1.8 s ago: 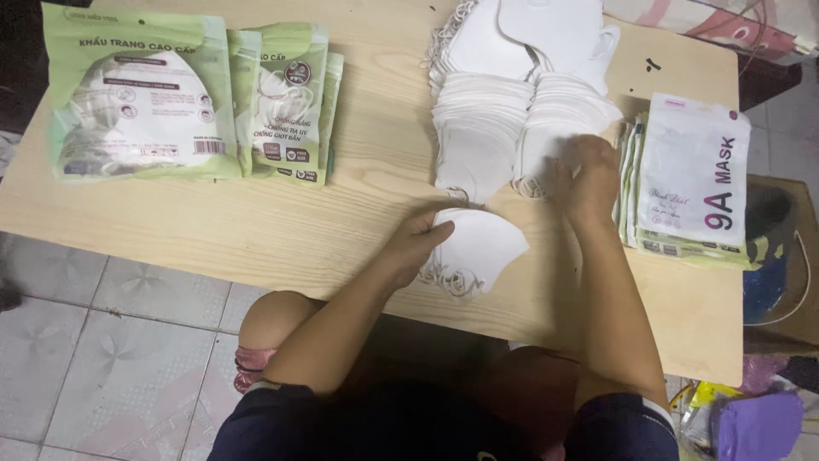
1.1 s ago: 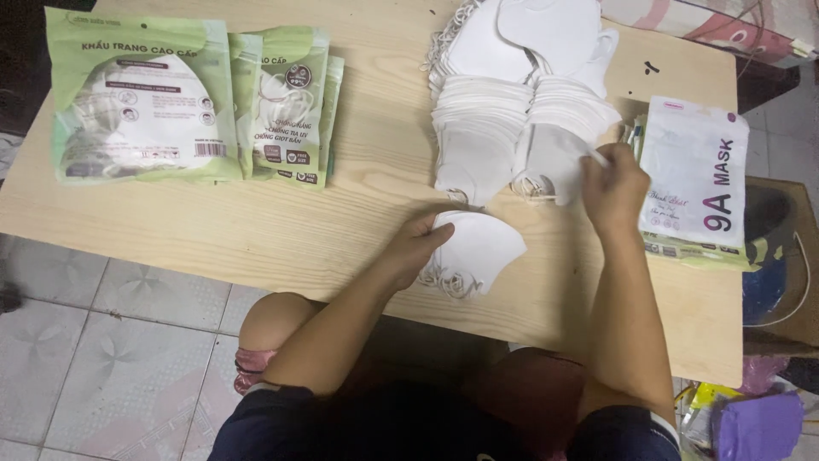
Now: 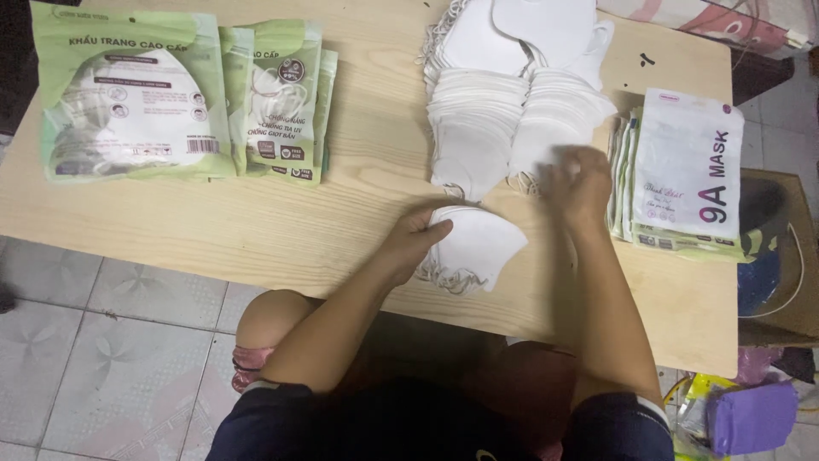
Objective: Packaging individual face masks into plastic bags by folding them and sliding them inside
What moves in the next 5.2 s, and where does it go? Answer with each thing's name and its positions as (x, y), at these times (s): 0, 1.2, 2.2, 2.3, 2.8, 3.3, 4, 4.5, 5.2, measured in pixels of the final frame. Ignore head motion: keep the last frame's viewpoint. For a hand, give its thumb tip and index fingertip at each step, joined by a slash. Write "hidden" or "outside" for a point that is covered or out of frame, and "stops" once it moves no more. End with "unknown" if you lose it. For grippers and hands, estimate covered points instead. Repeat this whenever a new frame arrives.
stack of white face masks: (473, 246) (468, 241) (473, 244) (473, 245) (472, 244) (460, 244) (461, 244) (459, 259) (474, 234)
white face mask: (548, 149) (555, 164) (479, 239) hidden hidden hidden hidden hidden hidden
white face mask: hidden hidden (547, 152) (546, 152) (549, 154) (504, 216) (464, 234) hidden hidden
left hand: (452, 223)/(459, 218) (445, 219)/(452, 212) (450, 222)/(455, 217) (449, 222)/(455, 217) (451, 221)/(455, 217) (442, 212)/(448, 210) (448, 210)/(447, 194) (440, 230)/(437, 201) (439, 204)/(445, 207)
right hand: (552, 165)/(564, 149) (602, 155)/(606, 154) (558, 164)/(588, 145) (565, 160)/(593, 147) (586, 156)/(589, 152) (548, 203)/(549, 200) (478, 253)/(475, 220) (484, 263)/(471, 228) (481, 257)/(484, 236)

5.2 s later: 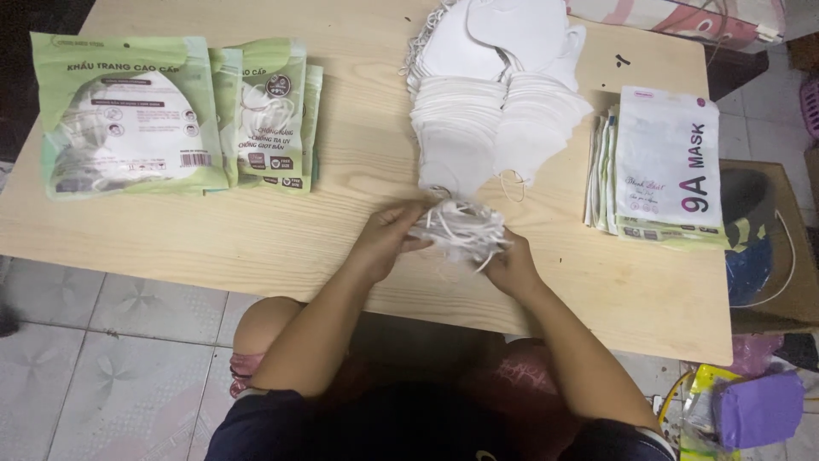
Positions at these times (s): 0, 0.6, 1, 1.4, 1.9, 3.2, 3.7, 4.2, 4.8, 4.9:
stack of white face masks: (461, 233) (455, 231) (461, 228) (460, 233) (456, 279) (428, 247) stops
left hand: (425, 205)/(431, 208) (400, 198)/(433, 208) (416, 215)/(436, 201) (438, 217)/(449, 198) (466, 303)/(475, 263) (400, 197)/(416, 212) (405, 194)/(423, 210) (409, 197)/(425, 210) (408, 196)/(420, 206) (408, 193)/(419, 205)
right hand: (470, 256)/(471, 235) (463, 254)/(466, 236) (453, 248)/(468, 228) (455, 250)/(466, 228) (451, 300)/(448, 264) (435, 272)/(436, 236) (454, 248)/(460, 206) (442, 261)/(442, 245) (452, 258)/(451, 241) (453, 257)/(450, 239)

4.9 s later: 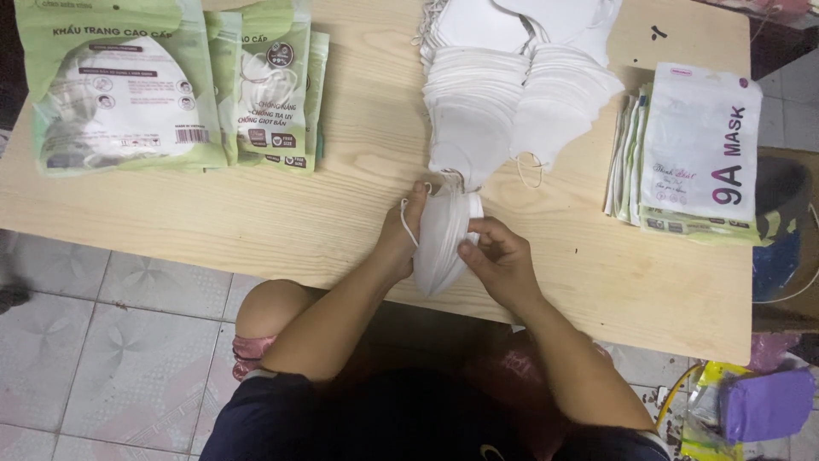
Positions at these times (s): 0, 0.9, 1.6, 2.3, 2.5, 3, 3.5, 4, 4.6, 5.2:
stack of white face masks: (444, 233) (445, 236) (447, 237) (445, 236) (446, 236) (445, 235) (449, 240) (472, 206) (463, 211) (372, 143)
left hand: (419, 176)/(431, 188) (422, 174)/(434, 188) (420, 175)/(437, 194) (420, 175)/(440, 191) (419, 175)/(440, 192) (418, 168)/(439, 189) (451, 203)/(440, 198) (470, 241)/(461, 196) (446, 228)/(453, 208) (388, 180)/(384, 154)
right hand: (465, 246)/(463, 227) (469, 242)/(466, 218) (465, 243)/(462, 220) (456, 244)/(462, 217) (462, 244)/(466, 221) (448, 257)/(456, 221) (463, 238)/(472, 201) (500, 222)/(516, 188) (540, 205)/(543, 180) (647, 208)/(653, 200)

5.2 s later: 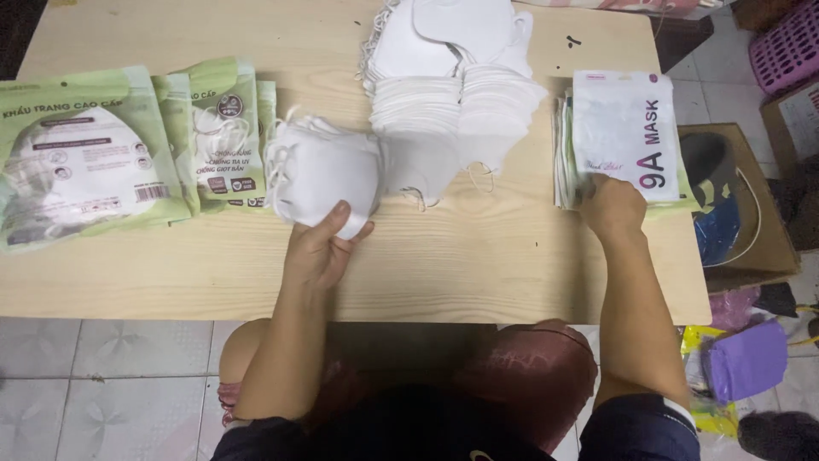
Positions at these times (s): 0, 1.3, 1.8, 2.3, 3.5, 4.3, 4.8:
stack of white face masks: (325, 174) (447, 248) (561, 242) (541, 248) (438, 248) (413, 253) hidden
white 9A MASK bag: (626, 136) (423, 254) (424, 252) (385, 252) (352, 253) (364, 262) (390, 268)
left hand: (345, 205)/(338, 182) (426, 280)/(431, 236) (429, 293)/(416, 249) (475, 266)/(437, 208) (395, 242)/(395, 236) (416, 263)/(408, 233) (459, 307)/(455, 301)
right hand: (591, 195)/(595, 188) (459, 265)/(448, 230) (567, 255)/(567, 239) (545, 261)/(547, 236) (450, 258)/(448, 234) (414, 274)/(412, 263) (409, 272)/(425, 247)

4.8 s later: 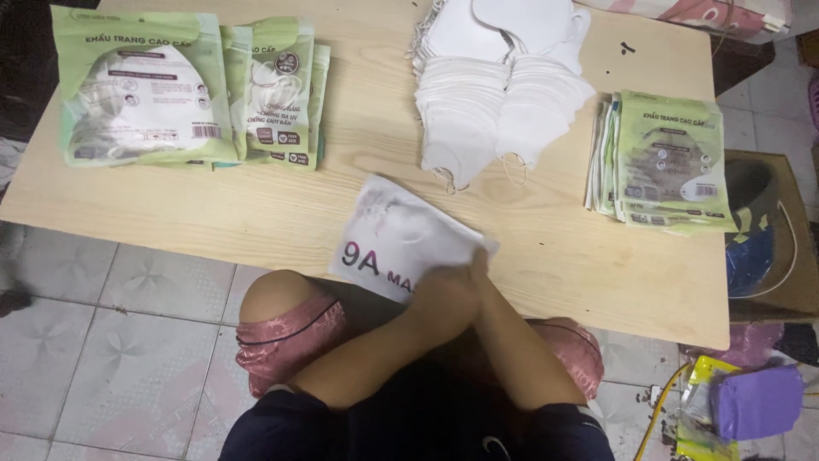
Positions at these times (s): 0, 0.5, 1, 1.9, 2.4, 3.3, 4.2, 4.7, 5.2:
white 9A MASK bag: (412, 243) (461, 262) (435, 245) (460, 256) (466, 255) (299, 85) (280, 70) (321, 79) (253, 75)
left hand: (475, 289)/(472, 283) (416, 241)/(380, 202) (389, 242)/(387, 235) (460, 303)/(474, 280) (461, 285)/(478, 264) (154, 179)/(141, 102) (148, 167)/(112, 101) (136, 167)/(110, 102) (130, 167)/(102, 100)
right hand: (430, 251)/(448, 230) (462, 235)/(475, 222) (513, 212)/(516, 207) (446, 258)/(446, 219) (540, 272)/(579, 242) (324, 122)/(335, 59) (306, 82)/(302, 39) (354, 89)/(346, 50) (281, 88)/(268, 45)

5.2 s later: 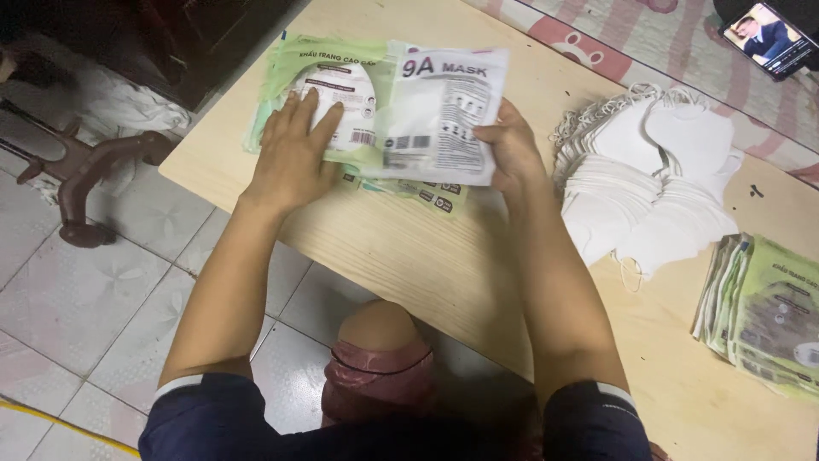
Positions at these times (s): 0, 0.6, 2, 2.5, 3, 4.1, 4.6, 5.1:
white 9A MASK bag: (442, 115) (431, 114) (443, 134) stops
white face mask: hidden hidden (517, 209) (544, 245) (640, 321) (678, 299) stops
white face mask: hidden hidden (502, 257) (502, 304) (589, 377) (566, 314) (595, 301) (565, 289)
left hand: (330, 167)/(338, 107) (364, 152)/(383, 123) (381, 186)/(383, 128) (483, 249)/(493, 205) (586, 302)/(593, 286) (554, 292)/(563, 279) (601, 348)/(623, 324) (550, 266)/(549, 263)
right hand: (473, 137)/(476, 98) (493, 107)/(484, 97) (488, 276)/(496, 271) (483, 302)/(500, 256) (636, 348)/(638, 332) (597, 315)/(594, 300) (600, 304)/(592, 299) (586, 306)/(586, 298)

